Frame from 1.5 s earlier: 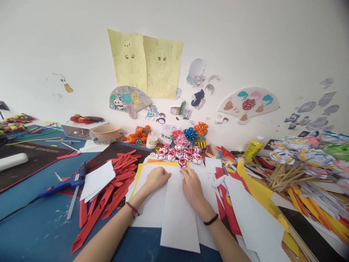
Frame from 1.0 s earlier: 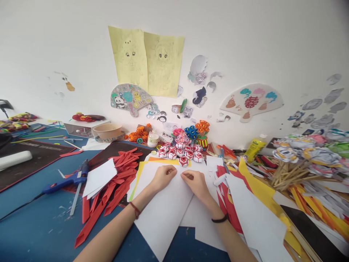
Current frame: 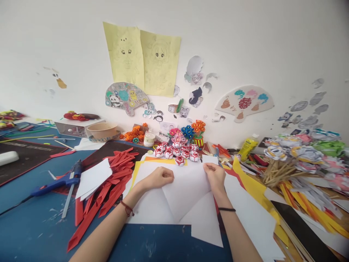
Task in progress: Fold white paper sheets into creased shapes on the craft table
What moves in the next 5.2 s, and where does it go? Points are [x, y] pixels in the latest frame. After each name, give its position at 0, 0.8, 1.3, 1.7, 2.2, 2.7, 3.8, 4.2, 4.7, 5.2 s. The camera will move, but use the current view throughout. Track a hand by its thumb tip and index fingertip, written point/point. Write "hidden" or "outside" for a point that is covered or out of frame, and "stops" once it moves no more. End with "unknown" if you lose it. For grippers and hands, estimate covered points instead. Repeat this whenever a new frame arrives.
folded white paper sheet: [184, 188] [180, 183] [169, 197] [171, 192] [175, 204] [178, 217] [167, 167] [176, 173] [173, 186] [171, 199]
left hand: [171, 180]/[170, 184] [161, 162]/[160, 168] [172, 178]/[170, 183] [170, 177]/[167, 182] [166, 182]/[166, 185] [175, 189]/[175, 195] [155, 157]/[155, 161] [167, 165]/[167, 166] [164, 174]/[163, 174] [174, 178]/[175, 182]
right hand: [204, 165]/[204, 165] [200, 165]/[200, 165] [186, 169]/[185, 168] [187, 170]/[187, 173] [185, 190]/[183, 192] [180, 194]/[184, 197] [187, 179]/[184, 180] [184, 175]/[185, 179] [193, 168]/[190, 164] [182, 176]/[181, 177]

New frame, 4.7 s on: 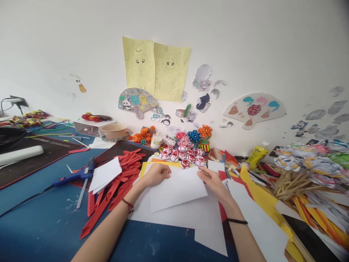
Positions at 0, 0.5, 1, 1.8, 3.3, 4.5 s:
folded white paper sheet: [178, 188] [176, 200] [177, 207] [187, 186] [189, 206] [178, 202]
left hand: [170, 175]/[169, 175] [179, 180]/[180, 184] [178, 186]/[181, 189] [164, 169]/[165, 173] [175, 173]/[170, 180] [166, 166]/[164, 171]
right hand: [198, 171]/[196, 167] [187, 179]/[187, 180] [186, 183]/[185, 185] [204, 174]/[202, 175] [190, 182]/[198, 191] [189, 188]/[195, 193]

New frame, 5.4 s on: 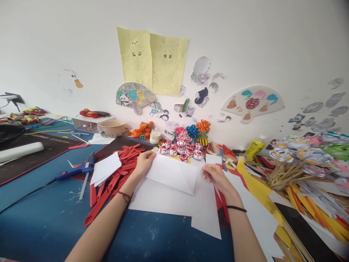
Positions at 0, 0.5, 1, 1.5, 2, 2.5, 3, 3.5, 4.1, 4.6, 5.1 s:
folded white paper sheet: [172, 173] [174, 174] [178, 173] [177, 174] [168, 190] [165, 196] [172, 193] [183, 179] [183, 177] [181, 174] [174, 183]
left hand: [157, 153]/[156, 158] [159, 153]/[158, 158] [159, 158]/[159, 161] [159, 159]/[160, 159] [172, 169]/[174, 170] [175, 175]/[176, 178] [173, 176]/[175, 178] [164, 169]/[165, 171] [157, 165]/[158, 166] [161, 157]/[160, 164] [159, 160]/[153, 164]
right hand: [203, 167]/[203, 174] [198, 166]/[196, 164] [197, 165]/[196, 165] [195, 166]/[195, 167] [183, 172]/[183, 175] [181, 171]/[180, 174] [186, 170]/[186, 172] [200, 165]/[201, 167] [202, 166]/[202, 167] [201, 165]/[202, 166] [192, 177]/[188, 178]

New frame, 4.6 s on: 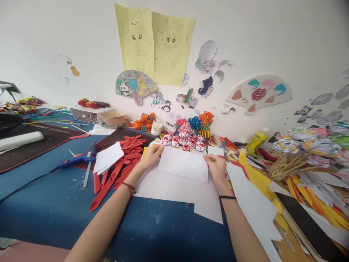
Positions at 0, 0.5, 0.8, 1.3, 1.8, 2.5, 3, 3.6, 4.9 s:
folded white paper sheet: [184, 164] [177, 172] [184, 185] [190, 199] [183, 179] [177, 159] [177, 158] [181, 157] [182, 161]
left hand: [164, 146]/[163, 154] [162, 150]/[156, 154] [170, 156]/[164, 162] [178, 162]/[173, 168] [168, 151]/[166, 157] [159, 144]/[159, 145] [160, 144]/[160, 146] [181, 166]/[185, 150] [169, 154]/[172, 152]
right hand: [204, 156]/[204, 157] [195, 167]/[191, 167] [191, 171]/[188, 174] [188, 172]/[189, 176] [192, 169]/[194, 174] [208, 156]/[207, 160] [200, 158]/[198, 158] [203, 157]/[203, 162] [204, 155]/[204, 162]

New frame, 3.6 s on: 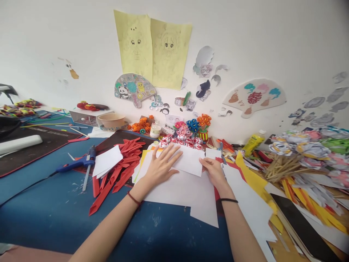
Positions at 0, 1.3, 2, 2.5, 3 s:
left hand: [179, 170]/[183, 153] [167, 157]/[170, 156] [172, 144]/[174, 144] [185, 164]/[188, 154] [190, 176]/[190, 152]
right hand: [200, 160]/[201, 165] [202, 159]/[201, 165] [193, 163]/[191, 158] stops

